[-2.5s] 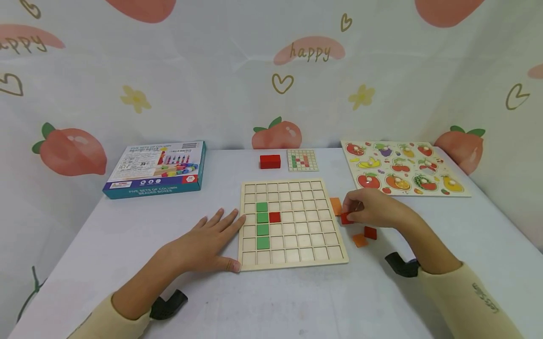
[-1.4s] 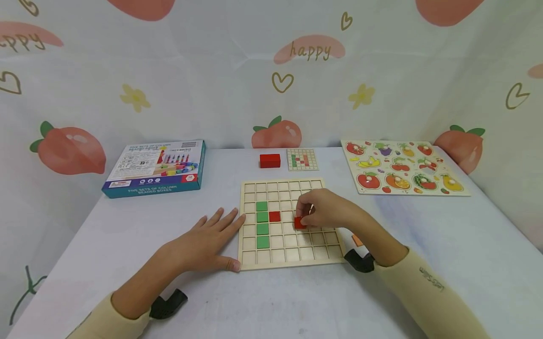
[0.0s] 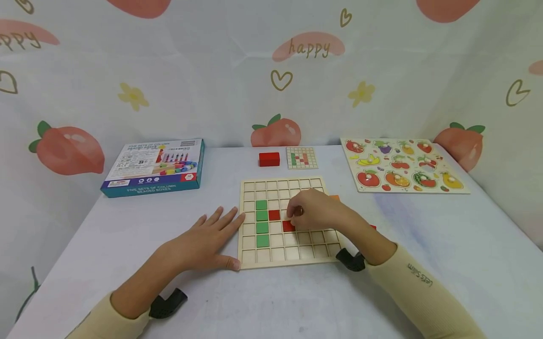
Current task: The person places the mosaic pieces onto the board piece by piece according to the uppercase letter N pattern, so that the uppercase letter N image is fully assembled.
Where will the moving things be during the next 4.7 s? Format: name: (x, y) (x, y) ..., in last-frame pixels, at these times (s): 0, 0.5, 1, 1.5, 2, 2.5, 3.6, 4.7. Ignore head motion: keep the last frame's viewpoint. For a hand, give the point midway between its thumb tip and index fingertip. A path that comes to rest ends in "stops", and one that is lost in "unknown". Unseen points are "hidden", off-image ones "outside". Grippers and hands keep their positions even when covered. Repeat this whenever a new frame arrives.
red square tile: (373, 228) (373, 228) (369, 229) (370, 233) (367, 228) (354, 223) (313, 230) (304, 238)
right hand: (289, 222) (327, 216) (363, 232) (359, 232) (364, 234) (353, 226) (311, 232) (308, 230)

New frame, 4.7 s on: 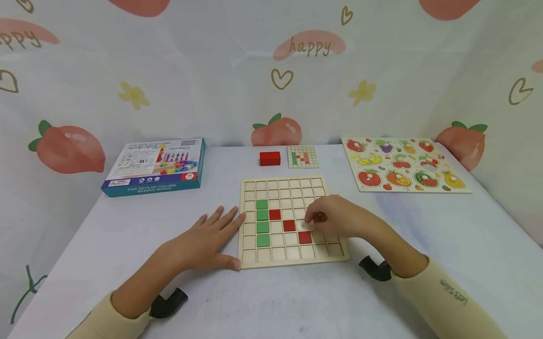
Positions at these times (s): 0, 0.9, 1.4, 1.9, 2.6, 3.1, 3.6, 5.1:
orange square tile: hidden (350, 225) (349, 225) (346, 223) (324, 221) (308, 221) (302, 225) (303, 225)
right hand: (309, 229) (351, 228) (350, 226) (347, 222) (324, 219) (308, 220) (302, 224) (337, 204)

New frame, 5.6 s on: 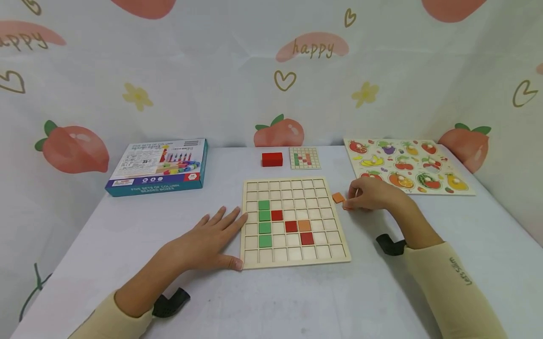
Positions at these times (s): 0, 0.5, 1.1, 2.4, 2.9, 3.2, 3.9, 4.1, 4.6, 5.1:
orange square tile: (346, 206) (348, 206) (341, 204) (302, 214) stops
orange square tile: (338, 198) (338, 198) (338, 198) (338, 198) (338, 198) (338, 198) (339, 199) (338, 198) (335, 196) (317, 200)
right hand: (347, 206) (348, 206) (342, 202) (303, 209) (328, 194) (336, 198) (340, 197) (340, 196) (336, 195) (318, 197)

